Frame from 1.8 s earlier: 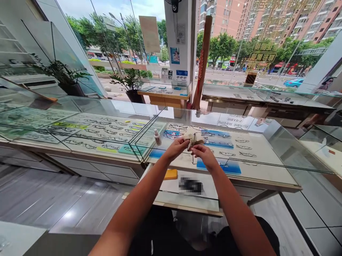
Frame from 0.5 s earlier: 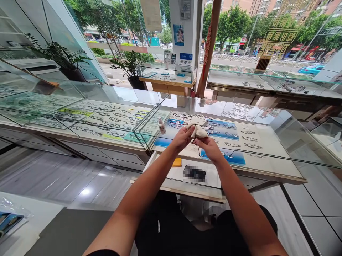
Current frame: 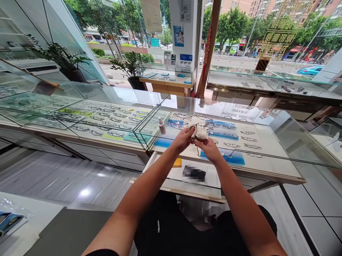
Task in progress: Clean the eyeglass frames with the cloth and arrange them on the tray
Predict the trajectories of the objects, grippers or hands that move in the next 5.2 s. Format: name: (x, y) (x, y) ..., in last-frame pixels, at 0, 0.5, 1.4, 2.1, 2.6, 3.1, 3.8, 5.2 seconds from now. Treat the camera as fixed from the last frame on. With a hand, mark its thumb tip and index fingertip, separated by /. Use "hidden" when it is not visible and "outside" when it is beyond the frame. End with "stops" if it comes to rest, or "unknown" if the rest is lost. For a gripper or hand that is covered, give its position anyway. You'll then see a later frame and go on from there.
beige cleaning cloth: (199, 132) (199, 128) (191, 125) (197, 156) (203, 159) (206, 146) stops
thin dark-framed eyeglasses: (196, 139) (196, 138) (205, 132) (212, 143) (202, 144) (200, 140) (202, 144) (200, 147)
left hand: (196, 127)/(197, 132) (197, 131)/(197, 133) (196, 129)/(194, 121) (201, 146)/(202, 151) (203, 151)/(204, 153) (203, 142)/(206, 140) (206, 142)/(203, 141) (206, 146)/(208, 144)
right hand: (194, 140)/(192, 139) (195, 139)/(192, 140) (207, 132)/(206, 136) (216, 155)/(216, 156) (212, 147)/(211, 149) (206, 133)/(204, 136) (208, 136)/(208, 139) (208, 135)/(205, 138)

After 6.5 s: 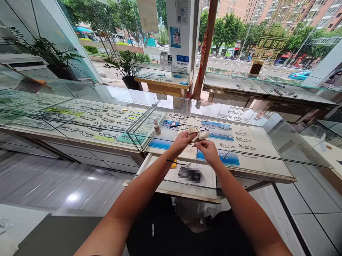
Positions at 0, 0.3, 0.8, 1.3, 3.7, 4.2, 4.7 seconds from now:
beige cleaning cloth: (199, 135) (200, 134) (195, 132) (199, 140) (195, 141) stops
thin dark-framed eyeglasses: (192, 141) (193, 140) (193, 140) (209, 149) (201, 130) stops
right hand: (195, 143)/(194, 147) (196, 142)/(195, 146) (194, 141)/(194, 146) (218, 146)/(215, 148) unknown

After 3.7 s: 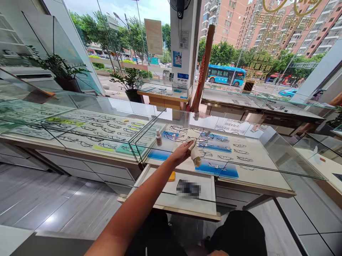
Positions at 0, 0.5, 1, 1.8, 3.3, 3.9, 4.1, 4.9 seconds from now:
beige cleaning cloth: (195, 151) (195, 152) (196, 153) (195, 158) (187, 157) (190, 157) (191, 158) (187, 146)
thin dark-framed eyeglasses: (201, 141) (202, 142) (203, 143) (199, 145) (204, 141) (207, 145) (206, 146) (199, 150)

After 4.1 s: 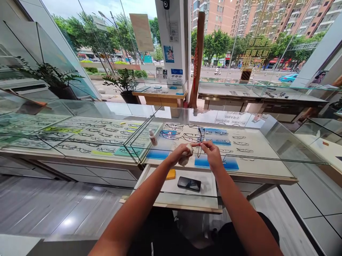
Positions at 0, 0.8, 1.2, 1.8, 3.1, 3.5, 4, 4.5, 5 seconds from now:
beige cleaning cloth: (185, 156) (180, 143) (181, 141) (183, 141) (159, 166) (157, 168) (158, 168) (158, 166) (164, 167)
thin dark-framed eyeglasses: (200, 142) (193, 147) (194, 144) (197, 135) (201, 161) (198, 164) (197, 168) stops
left hand: (190, 150)/(199, 149) (188, 144)/(187, 133) (190, 141)/(187, 133) (190, 142)/(187, 137) (170, 156)/(174, 155) (165, 158)/(171, 157) (167, 158)/(166, 156) (166, 156)/(167, 155) (172, 157)/(172, 155)
right hand: (201, 144)/(199, 145) (197, 148)/(197, 150) (195, 151)/(198, 156) (205, 138)/(206, 143) (237, 164)/(230, 159) (234, 167)/(226, 164) (232, 174)/(226, 171) (229, 173)/(225, 171) (229, 173)/(224, 173)

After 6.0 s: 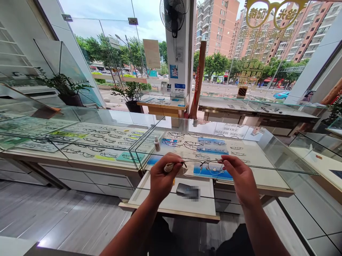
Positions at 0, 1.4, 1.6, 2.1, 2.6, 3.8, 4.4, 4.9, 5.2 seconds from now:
beige cleaning cloth: (174, 169) (175, 175) (175, 178) (177, 178) (178, 176) (184, 186) (186, 186) (188, 185) (196, 191)
thin dark-framed eyeglasses: (204, 166) (203, 177) (204, 177) (205, 175) (206, 175) (207, 199) (210, 201) (211, 196) (209, 187)
left hand: (182, 163)/(182, 164) (183, 173)/(184, 172) (182, 173)/(184, 172) (183, 169)/(185, 168) (187, 167)/(188, 165) (197, 181)/(197, 181) (199, 182)/(200, 183) (199, 176)/(199, 177) (208, 189)/(204, 193)
right hand: (224, 161)/(222, 157) (226, 176)/(219, 171) (226, 175)/(220, 170) (225, 174)/(217, 171) (223, 175)/(216, 173) (203, 194)/(207, 197) (204, 196)/(206, 198) (203, 193)/(208, 194) (205, 179)/(209, 183)

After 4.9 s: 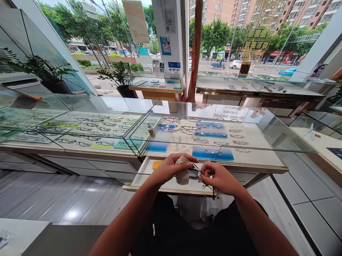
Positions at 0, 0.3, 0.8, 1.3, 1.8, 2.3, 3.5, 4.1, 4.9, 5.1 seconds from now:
beige cleaning cloth: (182, 172) (190, 177) (186, 168) (186, 120) hidden hidden (179, 123) (183, 140) (186, 140) (183, 141)
thin dark-framed eyeglasses: (206, 181) (204, 172) (199, 164) (189, 125) hidden hidden hidden hidden hidden hidden
thin dark-framed eyeglasses: hidden hidden hidden hidden hidden hidden (186, 117) (190, 133) (195, 132) (193, 135)
left hand: (193, 163)/(194, 163) (202, 175)/(198, 178) (199, 166)/(197, 169) (187, 123)/(184, 126) (188, 120)/(189, 120) (188, 120)/(189, 121) (182, 122)/(185, 121) (184, 139)/(188, 133) (188, 140)/(190, 138) (187, 139)/(186, 139)
right hand: (198, 179)/(203, 178) (199, 165)/(204, 168) (198, 164)/(201, 163) (224, 138)/(225, 136) (225, 140)/(224, 137) (225, 141)/(224, 137) (225, 140)/(224, 138) (191, 139)/(191, 142) stops

